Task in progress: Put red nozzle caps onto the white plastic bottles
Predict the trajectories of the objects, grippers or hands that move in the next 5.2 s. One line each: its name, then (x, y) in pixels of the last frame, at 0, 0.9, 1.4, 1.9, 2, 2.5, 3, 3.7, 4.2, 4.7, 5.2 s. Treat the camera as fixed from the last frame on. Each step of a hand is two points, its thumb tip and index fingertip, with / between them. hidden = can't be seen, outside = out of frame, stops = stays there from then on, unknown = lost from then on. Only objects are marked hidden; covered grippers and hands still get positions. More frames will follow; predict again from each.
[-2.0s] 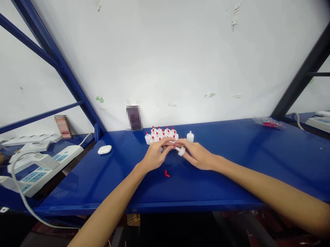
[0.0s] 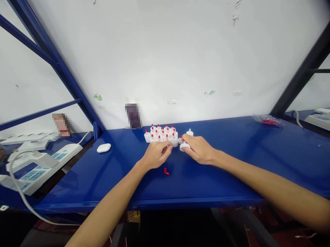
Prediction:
white plastic nozzle top: (185, 146) (181, 139) (181, 140) (181, 140) (181, 140) hidden hidden hidden hidden hidden hidden
white plastic nozzle top: (190, 132) (189, 134) (189, 134) (189, 129) (190, 128) (179, 151) (178, 152) (173, 151) (174, 152) (174, 150) (182, 134)
red nozzle cap: (165, 170) (165, 170) (166, 171) (166, 148) (166, 147) (169, 142) (170, 143) hidden hidden hidden (182, 130)
left hand: (171, 148)/(171, 151) (167, 169)/(167, 167) (167, 172)/(169, 171) (174, 151)/(173, 150) (173, 148)/(173, 148) (170, 144)/(170, 145) (172, 145)/(172, 148) (174, 151)/(176, 150) (175, 152)/(176, 156) (175, 154)/(180, 145) (166, 171)/(166, 165)
right hand: (181, 147)/(182, 146) (184, 142)/(178, 132) (186, 137)/(179, 129) (191, 134)/(186, 128) (191, 132)/(186, 128) (180, 151)/(177, 156) (180, 152)/(174, 156) (177, 156)/(179, 153) (179, 157)/(182, 161) (175, 152)/(172, 153) (182, 136)/(180, 129)

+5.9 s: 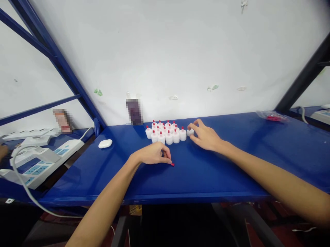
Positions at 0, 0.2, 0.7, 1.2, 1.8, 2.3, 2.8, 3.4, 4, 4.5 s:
white plastic nozzle top: (190, 132) (190, 132) (192, 129) (180, 149) (179, 148) (179, 146) (181, 148) (184, 147) (180, 149) (183, 148)
red nozzle cap: (171, 163) (175, 151) (173, 142) (174, 142) (175, 144) (176, 144) (178, 144) (182, 142) (179, 142) (182, 140)
left hand: (174, 164)/(171, 164) (179, 153)/(175, 153) (176, 144)/(174, 141) (176, 144)/(175, 142) (174, 145)/(177, 145) (174, 144)/(178, 143) (177, 146)/(180, 135) (179, 153)/(175, 144) (181, 154)/(175, 156) (179, 155)/(171, 156)
right hand: (191, 134)/(188, 129) (191, 135)/(186, 131) (189, 129)/(186, 129) (180, 150)/(176, 150) (177, 148)/(179, 146) (178, 145)/(175, 143) (179, 146)/(179, 148) (182, 146)/(182, 148) (179, 152)/(178, 147) (181, 144)/(183, 147)

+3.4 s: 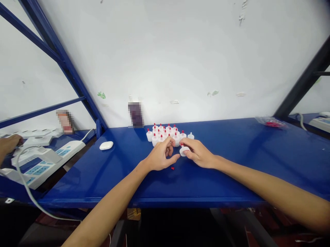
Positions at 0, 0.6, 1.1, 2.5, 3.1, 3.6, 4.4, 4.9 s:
white plastic nozzle top: (191, 137) (191, 137) (191, 137) (193, 147) (188, 151) (185, 153) (187, 155) (187, 153)
red nozzle cap: (173, 168) (173, 168) (173, 168) (176, 143) (180, 148) (182, 148) (185, 147) (183, 145)
left hand: (180, 157)/(175, 148) (182, 158)/(175, 159) (179, 158)/(172, 159) (175, 146)/(177, 143) (178, 150)/(181, 147) (177, 150)/(181, 147) (173, 148)/(172, 150) (171, 154)/(172, 158)
right hand: (182, 150)/(183, 151) (179, 155)/(178, 151) (182, 148)/(184, 151) (193, 146)/(190, 150) (187, 150)/(184, 148) (183, 151)/(182, 157) (182, 157)/(189, 154) (184, 153)/(187, 153)

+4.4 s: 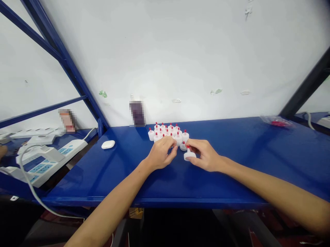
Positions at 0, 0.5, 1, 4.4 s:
white plastic nozzle top: (190, 155) (189, 152) (196, 146) (183, 145)
red nozzle cap: (188, 147) (186, 145) (195, 140) (182, 140)
left hand: (176, 148)/(174, 150) (173, 154)/(174, 158) (173, 154)/(174, 157) unknown
right hand: (184, 157)/(192, 154) (187, 152)/(189, 152) (194, 144)/(199, 147) (192, 140)/(193, 142)

